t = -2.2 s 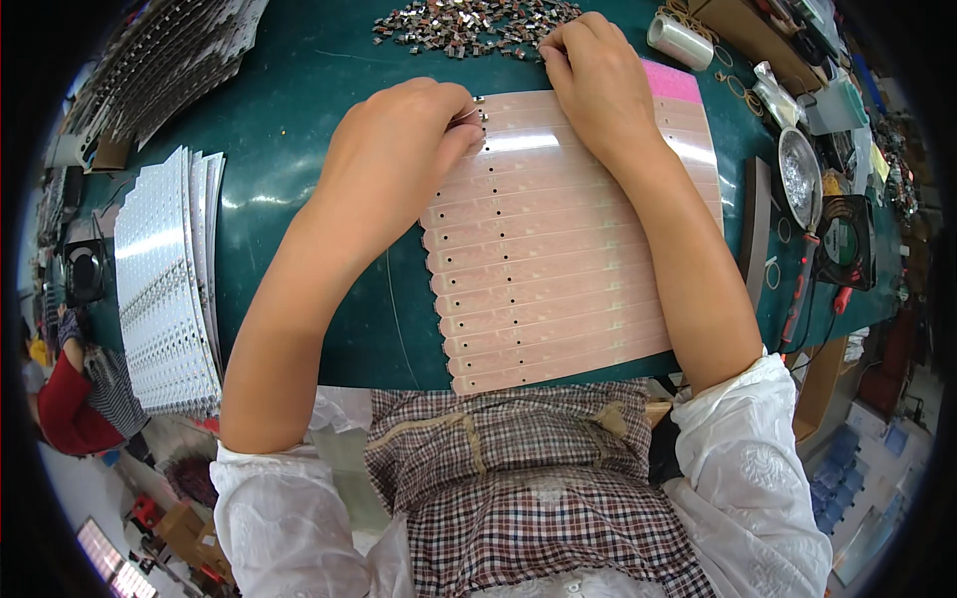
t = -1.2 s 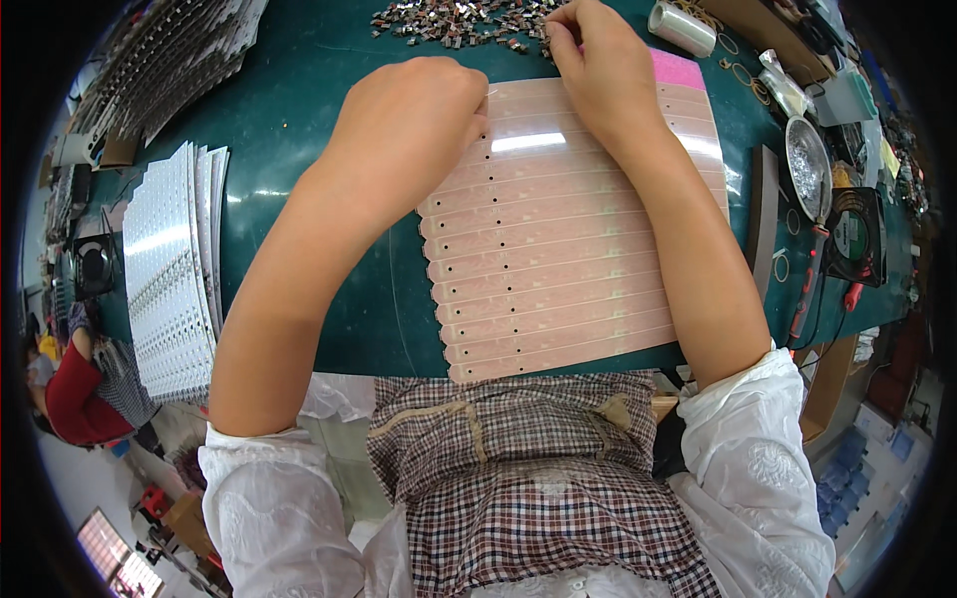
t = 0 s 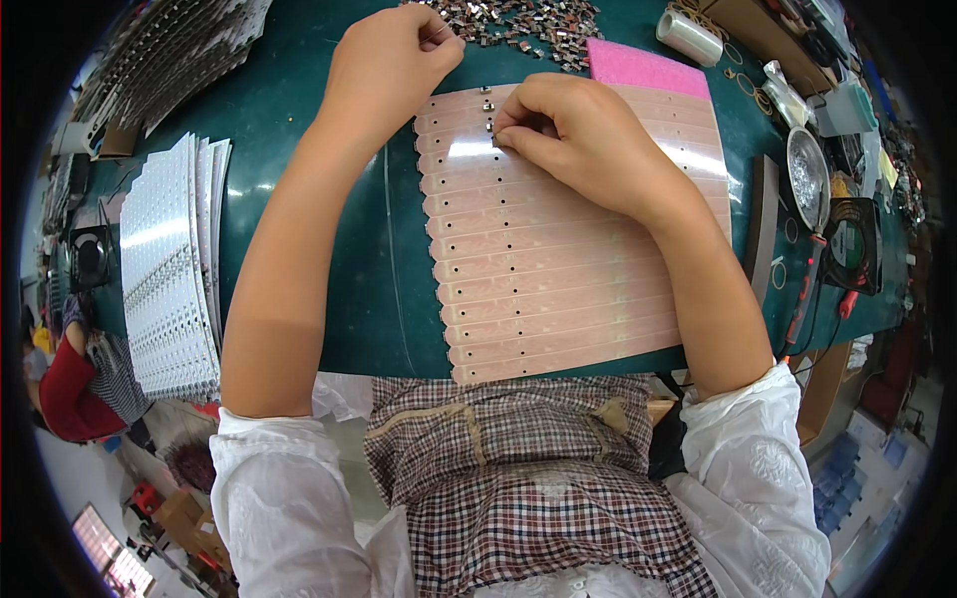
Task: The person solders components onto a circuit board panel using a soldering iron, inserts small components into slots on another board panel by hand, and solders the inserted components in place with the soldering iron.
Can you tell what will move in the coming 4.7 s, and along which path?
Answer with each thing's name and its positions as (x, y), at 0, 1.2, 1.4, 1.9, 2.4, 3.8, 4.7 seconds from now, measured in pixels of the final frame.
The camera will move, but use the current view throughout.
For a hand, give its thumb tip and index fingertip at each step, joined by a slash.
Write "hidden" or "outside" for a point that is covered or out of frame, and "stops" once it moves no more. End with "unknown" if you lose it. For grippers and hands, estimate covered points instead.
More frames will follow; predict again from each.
thin solder wire: (390, 232) (398, 296) (401, 297) (402, 299) (404, 314) (363, 262) (364, 311)
small metal connector: hidden hidden hidden hidden hidden (424, 100) (430, 177)
left hand: (456, 40)/(436, 37) (486, 157)/(478, 148) (491, 154)/(480, 146) (494, 158)/(483, 149) (498, 166)/(487, 158) (413, 107)/(411, 93) (425, 180)/(425, 167)
right hand: (510, 133)/(516, 130) (512, 136)/(511, 124) (564, 64)/(564, 51) (568, 68)/(569, 53) (547, 53)/(550, 40) (512, 176)/(518, 169) (515, 169)/(529, 162)

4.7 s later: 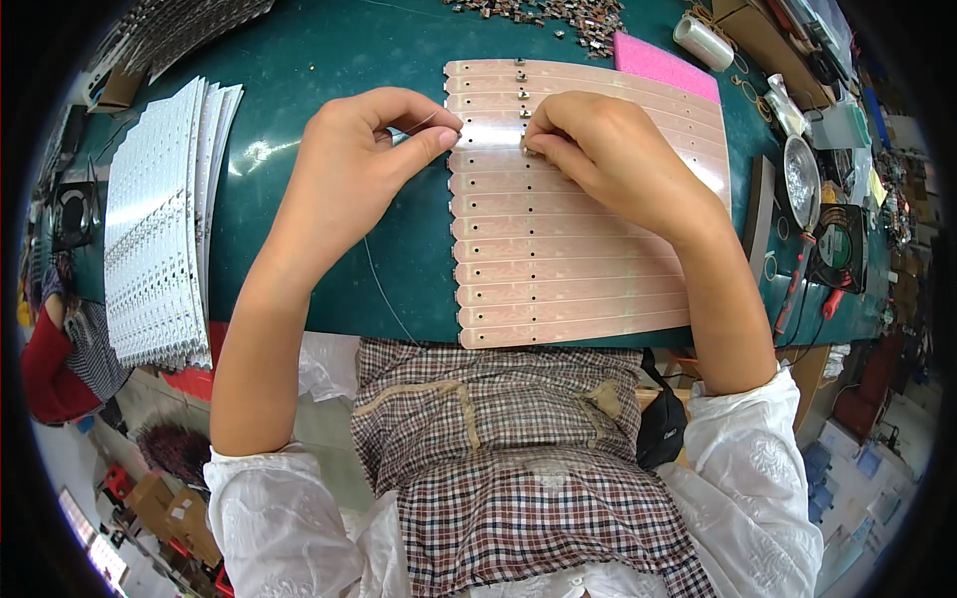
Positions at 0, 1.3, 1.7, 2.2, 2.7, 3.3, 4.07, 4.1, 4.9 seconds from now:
thin solder wire: (371, 266) (420, 301) (421, 311) (422, 320) (422, 203) (389, 193) (369, 214) (370, 213) (401, 319)
small metal connector: (458, 132) (531, 163) (530, 167) (530, 171) stops
small metal connector: hidden hidden hidden hidden (547, 168) (530, 190) stops
small metal connector: hidden hidden hidden hidden hidden (465, 24) (460, 66) (462, 72) (526, 208)
left hand: (450, 135)/(449, 125) (520, 165)/(508, 154) (516, 172)/(505, 161) (524, 177)/(516, 166) (492, 16)/(473, 17) (456, 27)/(443, 35) (456, 67)/(448, 74) (458, 71)/(449, 78) (514, 205)/(495, 197)
right hand: (538, 137)/(548, 134) (565, 132)/(566, 124) (616, 66)/(617, 57) (557, 32)/(561, 30) (560, 169)/(562, 163) (542, 189)/(547, 183) (564, 163)/(568, 154) (573, 147)/(577, 138) (545, 11)/(548, 16)

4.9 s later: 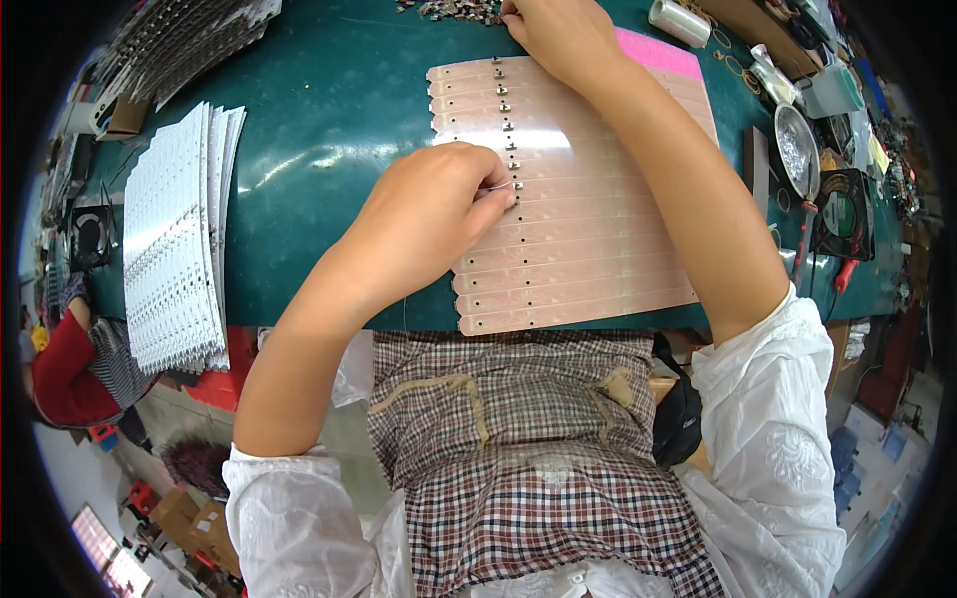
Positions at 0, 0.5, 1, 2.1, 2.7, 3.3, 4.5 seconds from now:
thin solder wire: (404, 311) (406, 309) (409, 308) (409, 310) hidden hidden (413, 196)
left hand: (503, 195)/(487, 190) (505, 194)/(491, 185) (500, 191)/(481, 184) (507, 193)/(491, 182) (512, 197)/(495, 188) (510, 204)/(502, 188) (482, 21)/(469, 20)
right hand: (521, 10)/(526, 15) (556, 13)/(559, 6) (590, 44)/(588, 33) (595, 108)/(590, 95) (589, 108)/(585, 94) (589, 108)/(587, 95) (579, 223)/(575, 210)

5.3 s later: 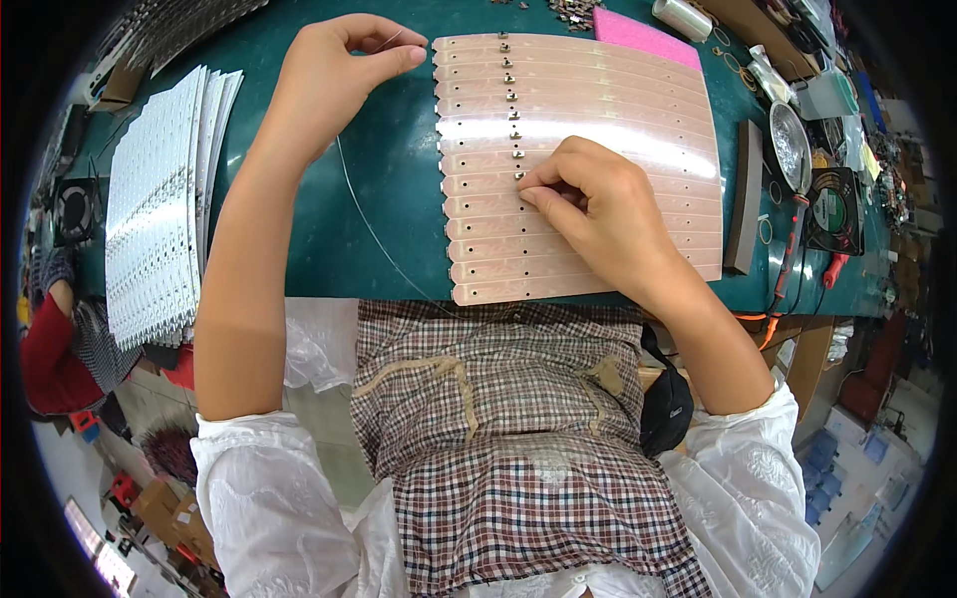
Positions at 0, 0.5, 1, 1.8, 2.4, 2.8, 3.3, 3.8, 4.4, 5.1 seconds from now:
thin solder wire: (353, 194) (371, 277) hidden hidden hidden (422, 186) (426, 183) (368, 224) hidden hidden
small metal connector: (425, 49) (473, 158) (526, 207) hidden hidden (524, 220) stops
small metal connector: hidden hidden hidden hidden hidden (579, 80) (533, 236) (527, 235) stops
small metal connector: hidden hidden hidden hidden hidden hidden hidden (451, 79) (507, 248) (528, 254)
left hand: (419, 57)/(413, 44) (462, 161)/(457, 156) (512, 209)/(502, 197) (512, 218)/(502, 209) (505, 216)/(500, 202) (510, 0)/outside outside (439, 86)/(433, 71) (495, 251)/(487, 239) (511, 254)/(503, 243)
right hand: (534, 192)/(535, 190) (529, 201)/(533, 193) (595, 91)/(590, 81) (614, 50)/(619, 50) (573, 26)/(578, 26) (590, 88)/(588, 76) (545, 245)/(550, 238) (538, 237)/(544, 229) (535, 246)/(544, 241) (584, 197)/(584, 191)

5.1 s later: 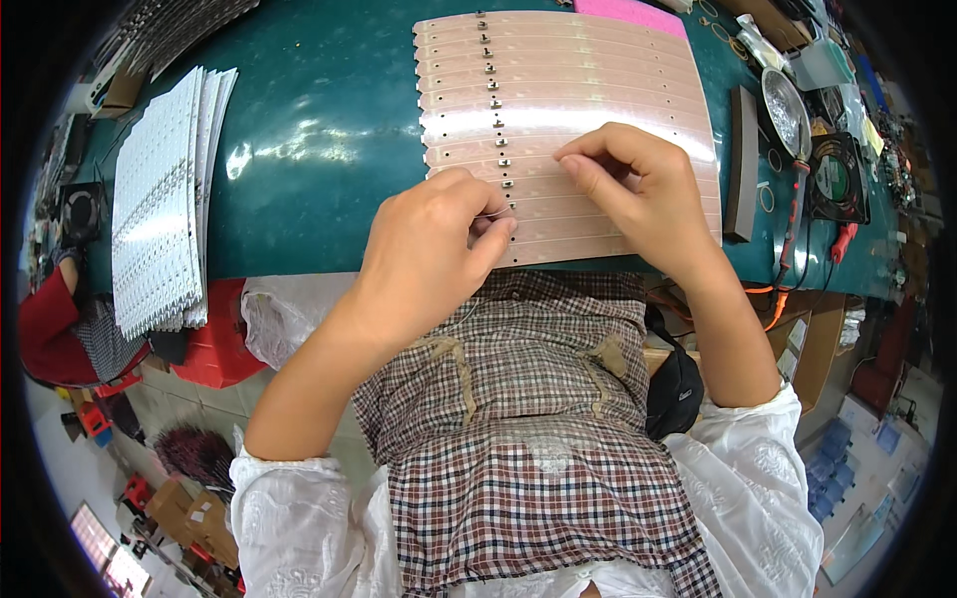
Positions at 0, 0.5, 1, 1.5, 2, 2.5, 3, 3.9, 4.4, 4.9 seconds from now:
circuit board panel with tan back and white front: (570, 123) (570, 123) (570, 123) (570, 123) (570, 123) (570, 123) (570, 123) (573, 111) (574, 124) (685, 215)
thin solder wire: hidden hidden hidden (416, 149) (389, 155) (362, 174) hidden hidden hidden hidden
small metal connector: hidden hidden hidden (569, 118) (519, 250) (519, 240) (517, 244) hidden hidden hidden
left hand: (500, 225)/(492, 214) (499, 236)/(500, 229) (460, 110)/(446, 99) outside outside (422, 35)/(408, 34) (453, 49)/(449, 30) (429, 234)/(419, 192) (311, 249)/(304, 216) (415, 199)/(417, 178)
right hand: (570, 163)/(571, 159) (579, 2)/outside outside (580, 125)/(574, 115) (533, 255)/(534, 248) (531, 242)/(537, 237) (528, 246)/(534, 239) (547, 310)/(550, 300) (692, 1)/outside (787, 233)/(795, 230)

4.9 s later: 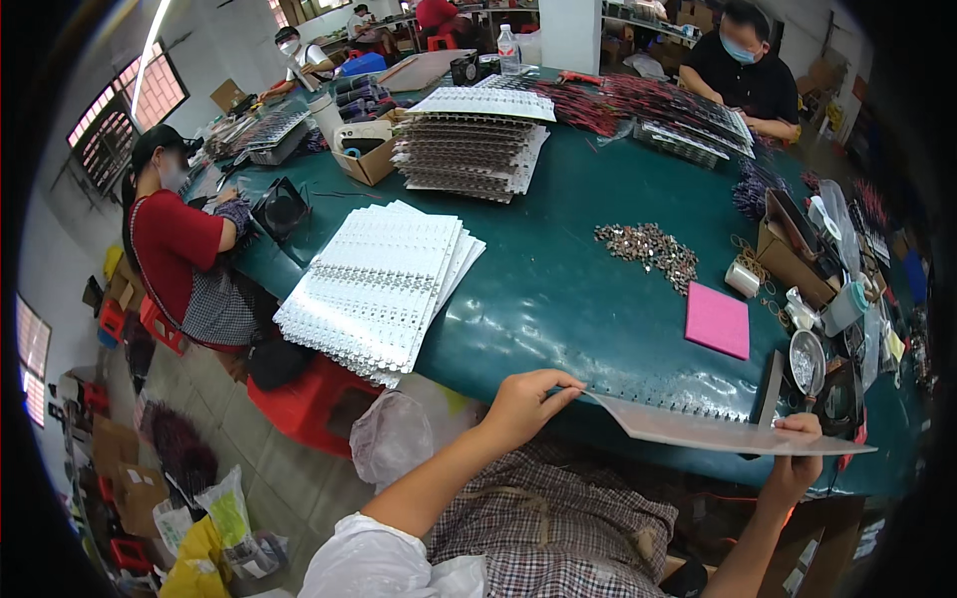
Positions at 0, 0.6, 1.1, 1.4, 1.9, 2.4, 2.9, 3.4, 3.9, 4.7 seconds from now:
circuit board panel with tan back and white front: (718, 429) (657, 512) (635, 525) (635, 530) (636, 525) (634, 520) (678, 376) (673, 369) stops
left hand: (573, 392)/(579, 381) (561, 405)/(566, 395) (552, 409)/(560, 401) (552, 411)/(558, 398) (549, 409)/(555, 394) (547, 407)/(551, 397) (569, 400)/(560, 400) (578, 396)/(569, 375) (664, 457)/(682, 430) (708, 450)/(709, 446)
right hand: (777, 435)/(784, 433) (744, 470)/(755, 454) (734, 485)/(752, 468) (735, 482)/(749, 466) (735, 471)/(748, 457) (736, 466)/(745, 455) (734, 426)/(739, 421) (725, 413)/(734, 404) (679, 471)/(689, 453) (799, 435)/(802, 416)

